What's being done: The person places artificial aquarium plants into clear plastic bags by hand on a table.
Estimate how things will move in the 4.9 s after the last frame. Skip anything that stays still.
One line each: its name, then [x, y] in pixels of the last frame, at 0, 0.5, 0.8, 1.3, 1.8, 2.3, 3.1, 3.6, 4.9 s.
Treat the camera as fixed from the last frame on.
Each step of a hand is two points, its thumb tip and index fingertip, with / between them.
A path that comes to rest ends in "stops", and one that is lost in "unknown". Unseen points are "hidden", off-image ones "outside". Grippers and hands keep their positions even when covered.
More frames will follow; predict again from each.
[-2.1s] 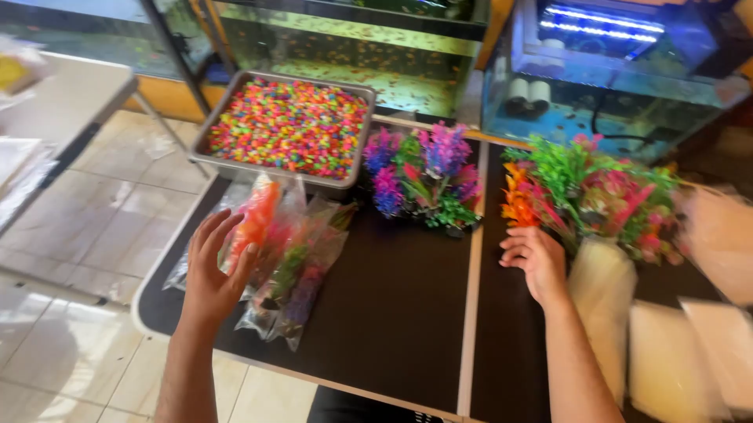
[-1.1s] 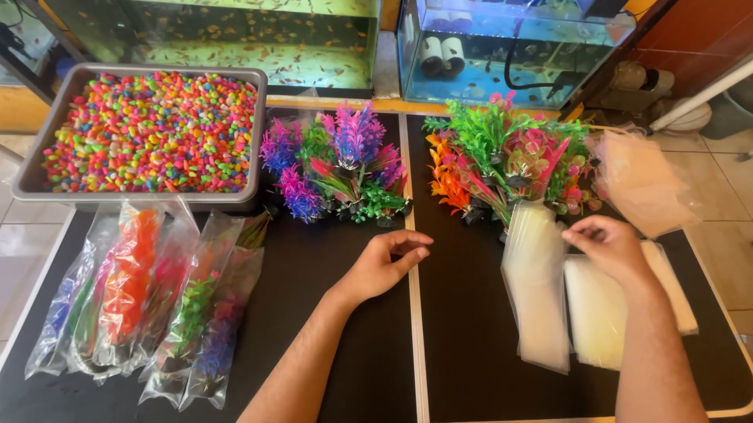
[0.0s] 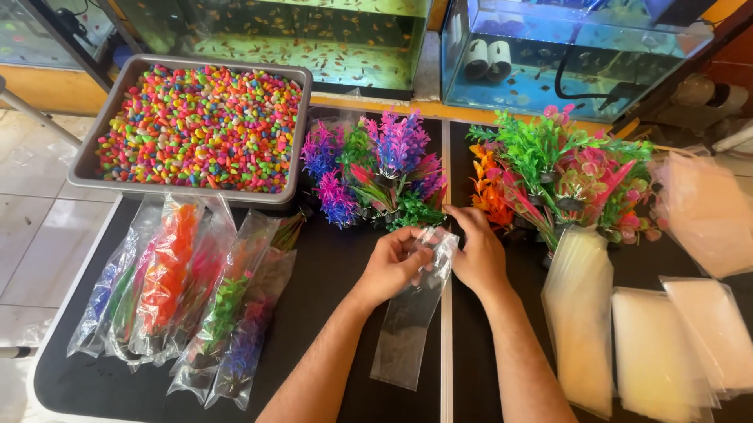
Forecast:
clear plastic bag: [413, 310] [406, 312] [404, 314] [408, 315] [407, 314] [403, 313] [405, 313] [406, 324] [403, 337]
small green plastic plant: [416, 213] [421, 211] [426, 213] [488, 200] [486, 216] [478, 217] [477, 221] [467, 227] [469, 259]
left hand: [430, 252]/[435, 244] [421, 235]/[431, 250] [424, 240]/[429, 252] [438, 252]/[436, 253] [438, 248]/[436, 251] [431, 242]/[437, 252] [431, 239]/[438, 255] [447, 258]/[446, 257] [456, 279]/[451, 235]
right hand: [438, 231]/[444, 208] [448, 242]/[451, 229] [439, 240]/[446, 228] [463, 234]/[468, 228] [456, 239]/[465, 239] [449, 240]/[461, 241] [443, 241]/[456, 238] [450, 241]/[448, 236] [467, 250]/[463, 238]

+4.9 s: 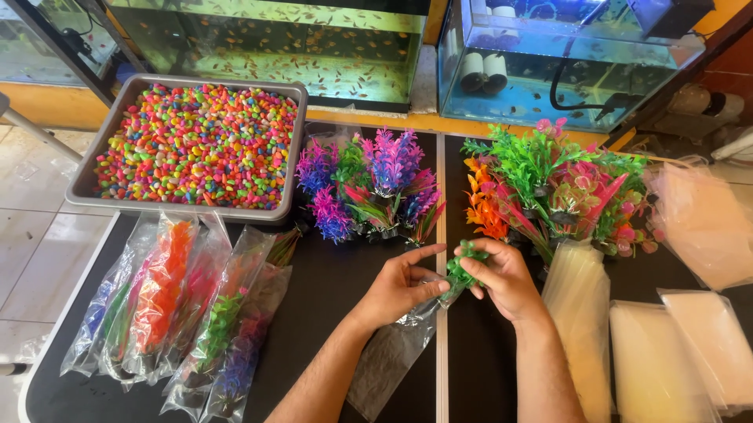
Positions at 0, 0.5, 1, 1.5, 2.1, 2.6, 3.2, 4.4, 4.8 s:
clear plastic bag: [398, 350] [401, 347] [402, 337] [405, 329] [404, 333] [406, 340] [404, 340] [402, 342] [400, 334]
small green plastic plant: [462, 270] [463, 271] [473, 270] [486, 270] [483, 282] [477, 275] [468, 278] [436, 293] [430, 284]
left hand: [449, 291]/[445, 246] [448, 299]/[447, 248] [442, 289]/[441, 255] [437, 277]/[440, 271] [446, 274]/[443, 273] [455, 300]/[454, 262] [451, 301]/[450, 253] [450, 290]/[444, 247] [443, 280]/[434, 237]
right hand: [461, 262]/[457, 250] [470, 253]/[458, 242] [473, 268]/[470, 259] [488, 268]/[481, 255] [479, 286]/[477, 285] [470, 272]/[462, 265] [475, 283]/[469, 267] [452, 284]/[449, 270] [453, 271]/[447, 260]

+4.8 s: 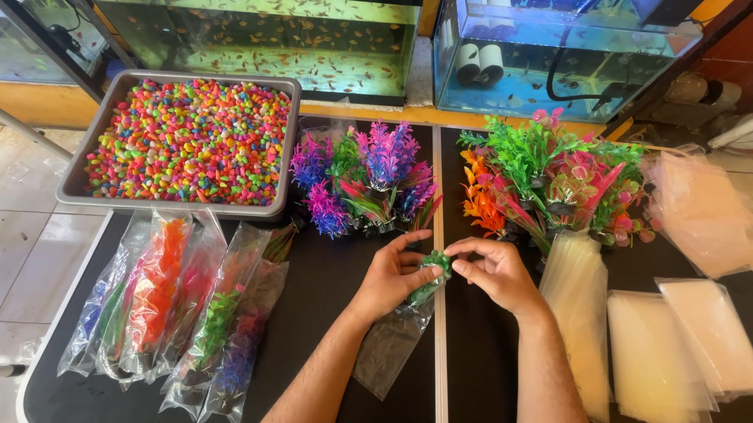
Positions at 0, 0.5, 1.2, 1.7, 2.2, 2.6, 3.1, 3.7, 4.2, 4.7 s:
clear plastic bag: [399, 329] [397, 332] [445, 316] [419, 309] [428, 307] [462, 294] [473, 283] [464, 266] [470, 268] [474, 268]
small green plastic plant: [428, 278] [419, 289] [450, 286] [433, 289] [444, 291] [470, 285] [475, 283] [462, 265] [462, 269] [456, 278]
left hand: [442, 274]/[432, 231] [439, 268]/[427, 232] [442, 265]/[441, 263] [436, 259]/[436, 257] [452, 283]/[447, 252] [455, 308]/[459, 263] [453, 293]/[453, 291] [436, 266]/[435, 257] [436, 283]/[446, 261] [427, 289]/[444, 262]
right hand: [451, 265]/[445, 254] [438, 275]/[441, 270] [462, 246]/[470, 248] [460, 258]/[460, 243] [483, 241]/[486, 229] [522, 228]/[531, 221] [542, 227]/[556, 221] [523, 236]/[518, 209] [534, 225]/[546, 206] [544, 226]/[549, 209]

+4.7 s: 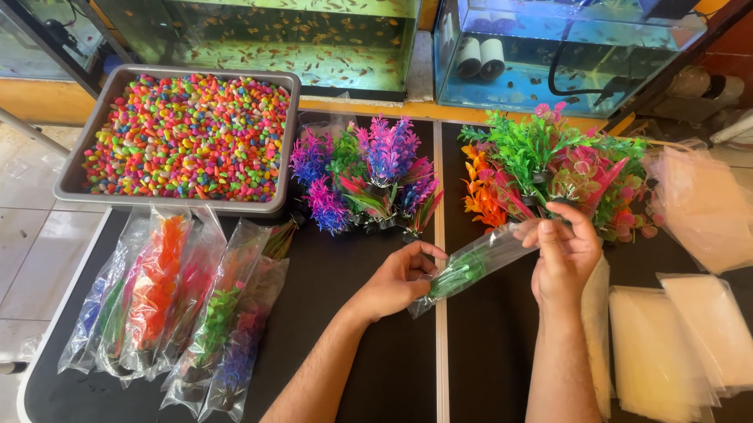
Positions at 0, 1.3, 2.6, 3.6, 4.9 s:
clear plastic bag: [474, 264] [478, 249] [489, 243] [449, 232] [463, 267]
small green plastic plant: [456, 275] [460, 256] [457, 250] [440, 261] [445, 288]
left hand: [427, 286]/[444, 259] [430, 272]/[431, 229] [432, 265]/[432, 242] [455, 287]/[447, 276] [453, 288]/[455, 261]
right hand: [545, 222]/[550, 205] [558, 221]/[573, 201] [570, 218]/[585, 199] [466, 240]/[457, 221] [553, 215]/[537, 203]

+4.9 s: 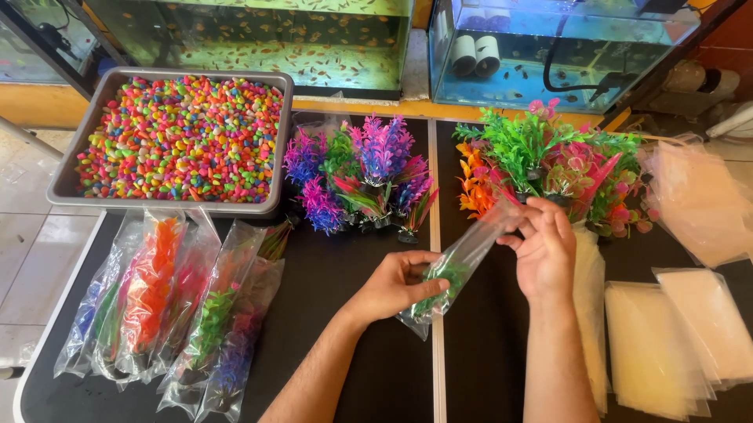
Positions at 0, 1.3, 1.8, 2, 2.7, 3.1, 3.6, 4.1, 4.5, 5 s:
clear plastic bag: [459, 264] [469, 269] [474, 265] [469, 235] [417, 198] [360, 234] [374, 241] [405, 207] [428, 225] [444, 282]
small green plastic plant: [441, 286] [450, 284] [452, 280] [450, 260] [417, 227] [389, 254] [396, 270] [410, 233] [419, 244] [429, 298]
left hand: [450, 286]/[452, 259] [445, 302]/[449, 260] [449, 303]/[451, 258] [449, 292]/[444, 242] [425, 240]/[421, 222] [359, 213]/[372, 213] [381, 217]/[389, 215] [420, 236]/[405, 213] [438, 255]/[426, 234] [431, 319]/[416, 301]
right hand: [548, 211]/[532, 200] [534, 233]/[525, 250] [546, 218]/[536, 221] [525, 230]/[507, 194] [426, 273]/[427, 269] [433, 271]/[434, 270] [409, 296]/[406, 273] [422, 267]/[426, 263] [466, 238]/[440, 229] [490, 218]/[490, 224]

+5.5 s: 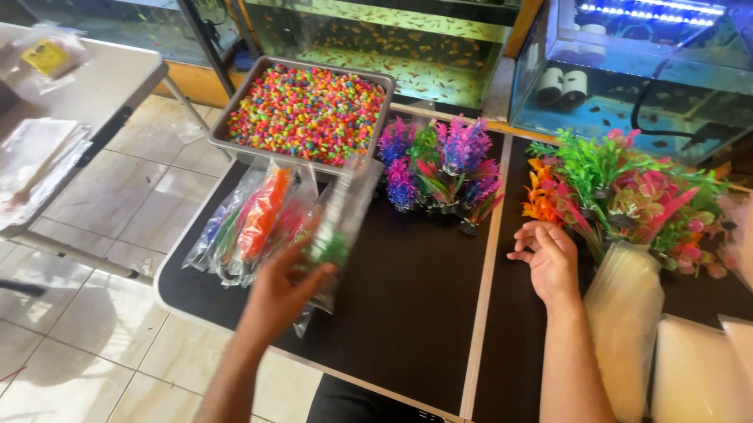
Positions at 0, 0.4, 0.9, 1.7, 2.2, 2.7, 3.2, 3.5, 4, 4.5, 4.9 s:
clear plastic bag: [344, 229] [295, 216] stops
small green plastic plant: [331, 251] [288, 234] stops
clear plastic bag: hidden hidden hidden hidden [617, 343] [638, 349] [525, 319] [467, 296] [441, 327] stops
left hand: [337, 271]/[320, 241] [283, 233]/[276, 232] [309, 239]/[307, 218] [491, 231]/[495, 228] [487, 229]/[490, 231] [489, 231]/[491, 235] [509, 244]/[521, 244] [497, 235]/[501, 243] [486, 296]/[490, 290] [485, 293]/[491, 289] [481, 302]/[490, 296]
right hand: [538, 227]/[526, 226] [538, 231]/[526, 229] [532, 233]/[521, 231] [613, 271]/[614, 268] [659, 308]/[665, 296] [685, 309]/[690, 315] [550, 258]/[555, 253] [508, 235]/[509, 236] [502, 230]/[505, 231] [451, 219]/[465, 206] [452, 189]/[458, 184]

